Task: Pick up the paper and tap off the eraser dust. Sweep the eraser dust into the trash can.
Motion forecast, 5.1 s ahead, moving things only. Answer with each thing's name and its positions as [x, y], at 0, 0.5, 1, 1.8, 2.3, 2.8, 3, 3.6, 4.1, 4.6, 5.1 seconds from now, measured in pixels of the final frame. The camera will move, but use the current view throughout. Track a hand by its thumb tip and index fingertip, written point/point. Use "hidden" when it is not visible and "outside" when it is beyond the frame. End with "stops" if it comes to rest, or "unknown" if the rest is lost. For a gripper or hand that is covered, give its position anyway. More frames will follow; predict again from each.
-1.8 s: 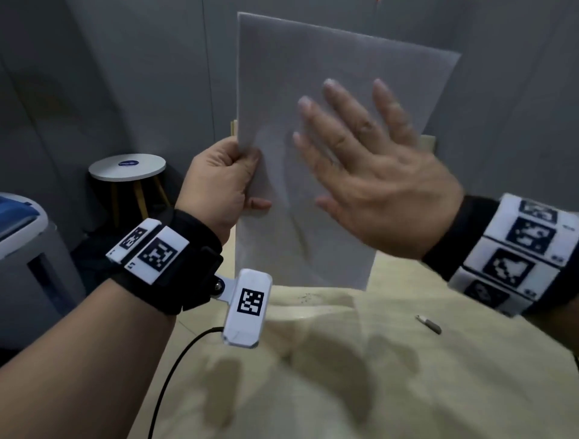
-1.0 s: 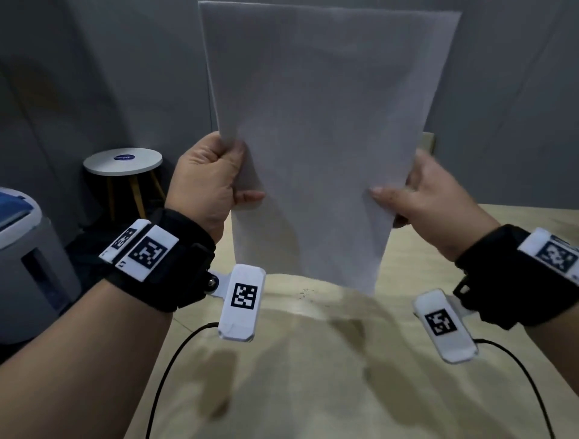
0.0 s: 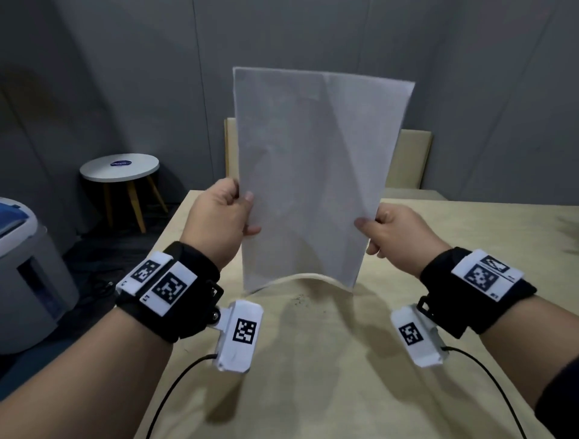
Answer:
white paper sheets: [312, 177] [323, 153] [400, 191] [436, 295] [334, 238] stops
left hand: [248, 194]/[259, 193] [256, 180]/[272, 173] [276, 210]/[283, 214] [186, 276]/[192, 277] [145, 304]/[157, 305] [44, 333]/[54, 341] outside outside outside outside outside
right hand: [357, 217]/[352, 228] [375, 195]/[366, 202] [442, 203]/[435, 208] [473, 293]/[469, 300] [453, 289]/[456, 273] [307, 383]/[305, 377] [193, 436]/[229, 399] outside/[12, 397] outside outside [5, 351]/[22, 351]

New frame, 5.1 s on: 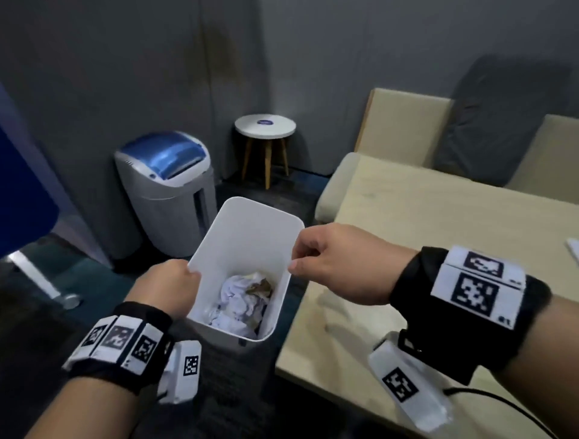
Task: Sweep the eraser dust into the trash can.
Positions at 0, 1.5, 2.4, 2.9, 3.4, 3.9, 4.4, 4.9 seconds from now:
small white trash can: [244, 272] [281, 248] [283, 245] [282, 244] [280, 242] [280, 235] stops
left hand: [191, 273]/[188, 287] [227, 244]/[221, 257] [233, 251]/[227, 269] [233, 248]/[228, 266] [230, 246]/[226, 264] [229, 241]/[225, 262] stops
right hand: [289, 263]/[296, 266] [567, 301]/[540, 261] [548, 340]/outside [547, 333]/[578, 327] [491, 317]/[520, 302] [482, 297]/[497, 277] [505, 271]/[493, 294] [470, 245]/[481, 284]

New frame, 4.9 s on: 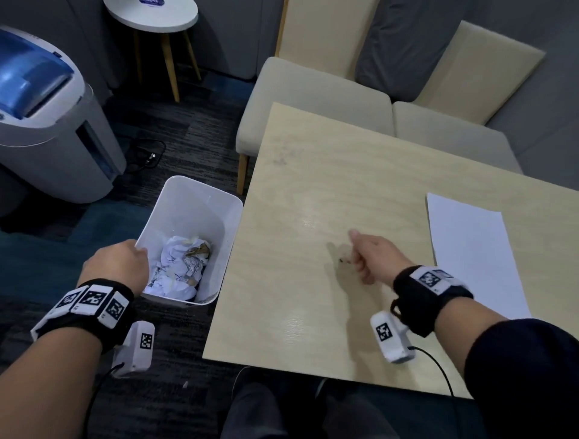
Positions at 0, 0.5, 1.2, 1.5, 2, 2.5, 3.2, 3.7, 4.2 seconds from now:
dark eraser dust: [344, 261] [344, 261] [344, 261] [339, 257] hidden hidden [280, 233] stops
right hand: [352, 228]/[355, 258] [338, 246]/[344, 269] [381, 281]/[409, 273] [331, 270]/[349, 244] [324, 256]/[339, 232] [342, 252]/[355, 229] [351, 266]/[377, 253] [343, 259]/[370, 247] [336, 273]/[362, 261]

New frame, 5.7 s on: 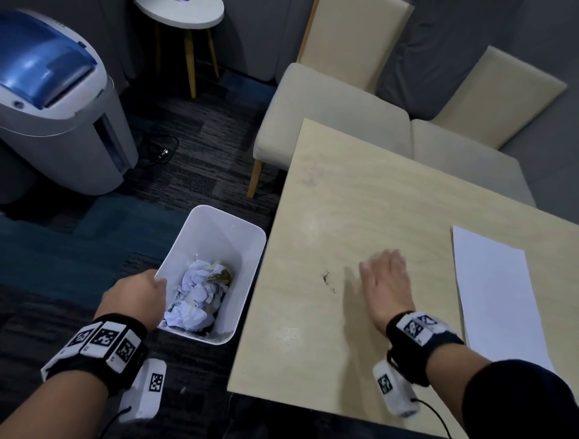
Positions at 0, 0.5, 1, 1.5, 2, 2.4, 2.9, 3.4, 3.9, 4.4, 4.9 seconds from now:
dark eraser dust: [327, 280] [327, 280] [327, 280] hidden hidden hidden [307, 274] [288, 269] stops
left hand: [154, 278]/[155, 296] [157, 280]/[159, 296] [155, 281]/[155, 297] [160, 279]/[161, 296] [161, 279]/[162, 293] [159, 281]/[160, 297] [159, 280]/[161, 295] [163, 277]/[163, 291] stops
right hand: [365, 263]/[384, 251] [411, 303]/[434, 300] [375, 281]/[388, 266] [321, 279]/[339, 253] [302, 279]/[318, 249] [283, 269]/[305, 243] [291, 295]/[318, 270] [294, 284]/[319, 260] [304, 281]/[330, 265] [314, 288]/[340, 271] [300, 272]/[326, 253]

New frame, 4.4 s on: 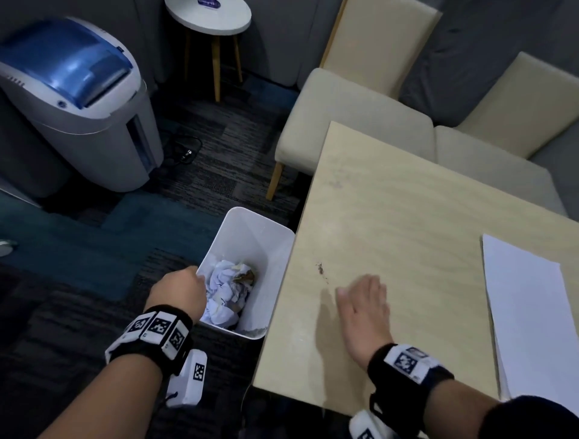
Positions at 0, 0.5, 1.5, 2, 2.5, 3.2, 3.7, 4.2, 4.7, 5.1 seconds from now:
small white trash can: [245, 272] [246, 271] [240, 263] [243, 262] [243, 262] [241, 272] [244, 259] [246, 260] [246, 257] [231, 259]
left hand: [195, 272]/[195, 287] [193, 272]/[195, 285] [203, 274]/[202, 288] [197, 273]/[197, 287] [190, 271]/[190, 284] [192, 272]/[192, 287] [195, 265]/[194, 277] [200, 256]/[199, 269] [199, 257]/[199, 269] [184, 267]/[183, 281]
right hand: [341, 289]/[367, 274] [328, 272]/[353, 255] [224, 273]/[241, 236] [225, 279]/[235, 260] [235, 293]/[221, 274] [409, 288]/[438, 283] [238, 258]/[239, 274] [433, 286]/[451, 296] [272, 244]/[290, 223] [233, 267]/[234, 273]

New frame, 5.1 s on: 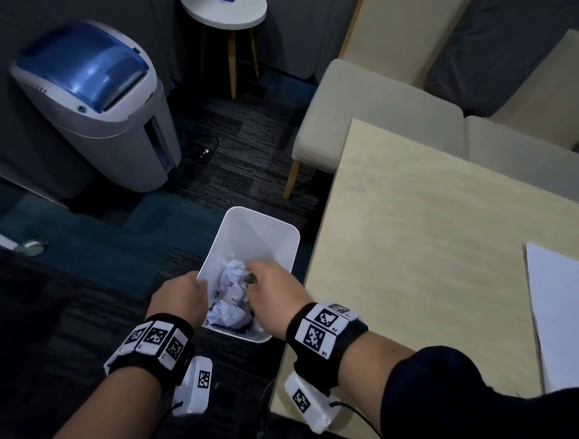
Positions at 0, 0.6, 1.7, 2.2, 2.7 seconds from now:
small white trash can: [247, 270] [242, 290] [203, 353] [210, 350] [223, 326]
left hand: [198, 278]/[197, 293] [193, 305]/[193, 321] [164, 399]/[164, 400] [174, 383]/[176, 386] [195, 344]/[196, 347]
right hand: [248, 282]/[249, 288] [228, 323]/[225, 304] outside [186, 417]/[189, 408] [196, 374]/[196, 363]

